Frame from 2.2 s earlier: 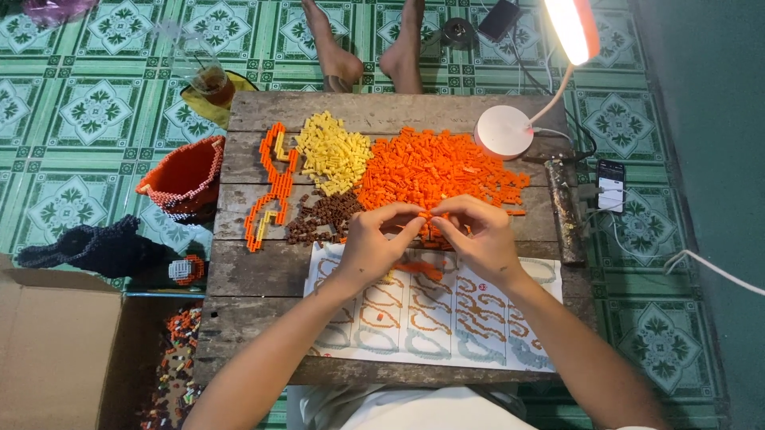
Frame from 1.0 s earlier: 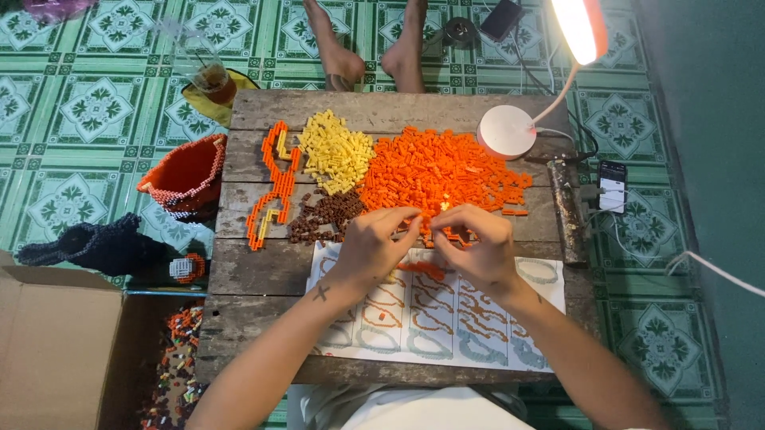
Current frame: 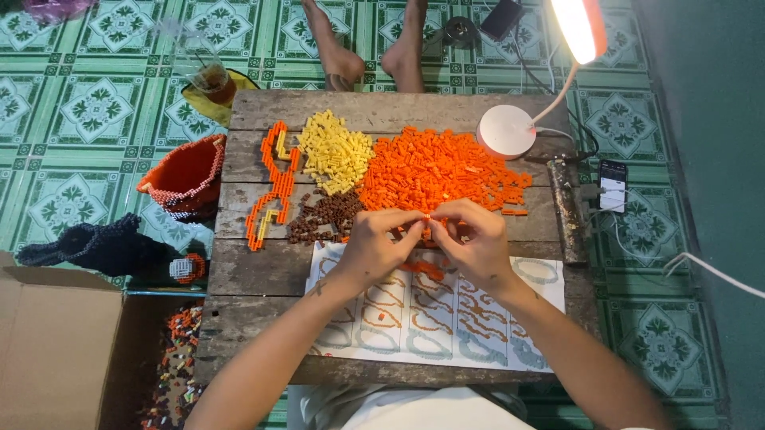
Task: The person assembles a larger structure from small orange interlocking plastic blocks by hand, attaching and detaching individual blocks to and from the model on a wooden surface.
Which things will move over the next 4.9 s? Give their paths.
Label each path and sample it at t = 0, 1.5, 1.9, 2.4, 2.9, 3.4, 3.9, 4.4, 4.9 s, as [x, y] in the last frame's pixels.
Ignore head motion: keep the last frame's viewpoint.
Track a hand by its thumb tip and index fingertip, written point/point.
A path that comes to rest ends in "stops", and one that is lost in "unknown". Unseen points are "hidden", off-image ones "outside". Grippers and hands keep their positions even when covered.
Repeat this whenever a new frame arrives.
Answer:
left hand: [422, 224]/[428, 218] [421, 214]/[426, 204] [423, 223]/[424, 213] [438, 210]/[442, 198] [438, 211]/[439, 205] [360, 178]/[362, 181] [332, 176]/[336, 172] [400, 281]/[393, 273] [402, 268]/[411, 264]
right hand: [434, 220]/[430, 214] [435, 225]/[428, 217] [454, 207]/[454, 196] [451, 213]/[453, 200] [463, 204]/[457, 195] [455, 204]/[453, 201] [460, 199]/[460, 194] [359, 168]/[356, 158] [404, 206]/[400, 199]

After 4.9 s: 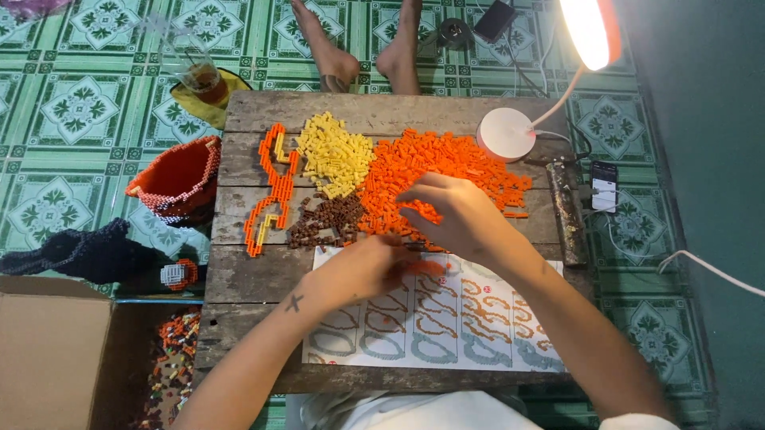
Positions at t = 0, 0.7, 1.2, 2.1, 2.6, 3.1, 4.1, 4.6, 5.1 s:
small orange block strip: [421, 266] [377, 231] [394, 227] [389, 223] [382, 223] [386, 219] [408, 238] [402, 231] [408, 224]
left hand: [405, 271]/[413, 267] [403, 235]/[406, 225] [409, 236]/[409, 222] [402, 216]/[408, 218] [399, 214]/[399, 217] [399, 219]/[398, 226] [418, 240]/[416, 234] [412, 231]/[420, 225] [415, 235]/[421, 208]
right hand: [408, 209]/[404, 202] [426, 233]/[419, 217] [421, 236]/[421, 227] [427, 225]/[421, 213] [402, 210]/[401, 199] [344, 157]/[333, 155] [430, 245]/[424, 235] [428, 234]/[423, 222] [433, 220]/[429, 204]

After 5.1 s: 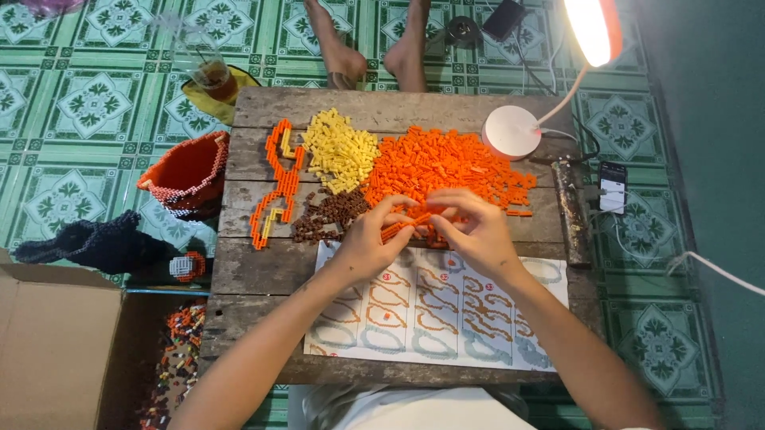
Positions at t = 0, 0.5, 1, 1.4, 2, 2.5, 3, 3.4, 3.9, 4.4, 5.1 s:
left hand: [413, 231]/[419, 204] [414, 233]/[421, 229] [412, 236]/[421, 230] [411, 230]/[420, 220] [409, 233]/[418, 222] [409, 236]/[416, 225] [408, 226]/[412, 215] [410, 228]/[416, 217] [412, 224]/[417, 214] [411, 230]/[415, 223] [416, 226]/[417, 223]
right hand: [432, 216]/[427, 200] [436, 230]/[436, 224] [431, 229]/[433, 222] [433, 224]/[433, 217] [431, 225]/[425, 214] [433, 229]/[429, 218] stops

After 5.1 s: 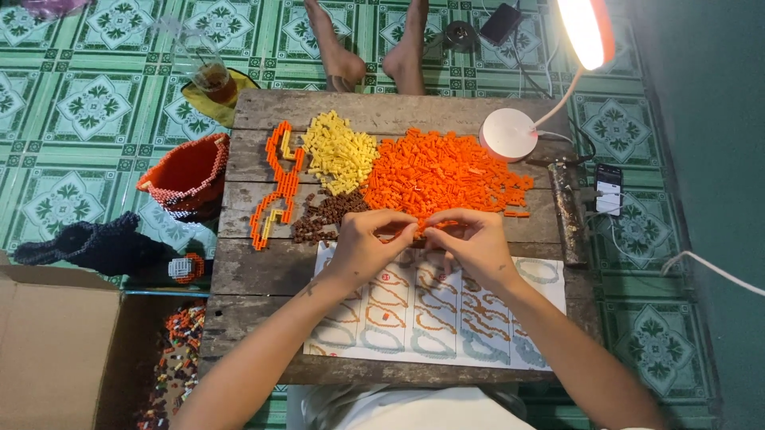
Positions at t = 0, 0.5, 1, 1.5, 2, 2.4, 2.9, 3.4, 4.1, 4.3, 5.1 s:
small orange block strip: [417, 227] [412, 230] [421, 221] [418, 219] [414, 227] [417, 217] [402, 215] [414, 218] stops
left hand: [416, 227]/[416, 223] [412, 223]/[415, 222] [416, 230]/[420, 214] [412, 228]/[418, 215] [408, 225]/[410, 215] [416, 230]/[419, 208] [408, 221]/[408, 205] [412, 226]/[414, 203] [411, 226]/[415, 215] [413, 226]/[416, 216] [407, 218]/[409, 208]
right hand: [430, 234]/[431, 224] [431, 245]/[430, 233] [430, 231]/[428, 222] [439, 216]/[433, 202] [425, 236]/[421, 224] [430, 223]/[424, 210] [428, 234]/[427, 219] [427, 225]/[423, 215] [431, 227]/[424, 223] [431, 227]/[423, 223] [423, 235]/[418, 224]

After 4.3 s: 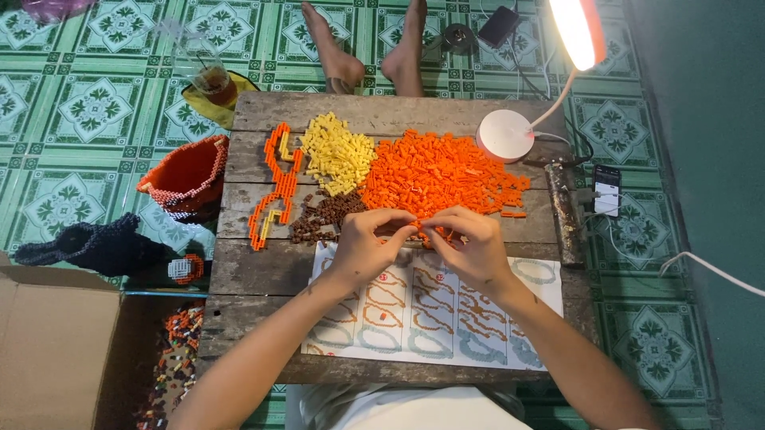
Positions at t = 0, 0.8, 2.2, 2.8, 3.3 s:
left hand: [412, 226]/[415, 217] [406, 218]/[409, 208] [412, 229]/[422, 222] [410, 216]/[422, 204] [283, 172]/[263, 164]
right hand: [430, 227]/[423, 224] [422, 235]/[417, 224] [421, 234]/[424, 223] [449, 212]/[447, 210] [432, 223]/[429, 222]

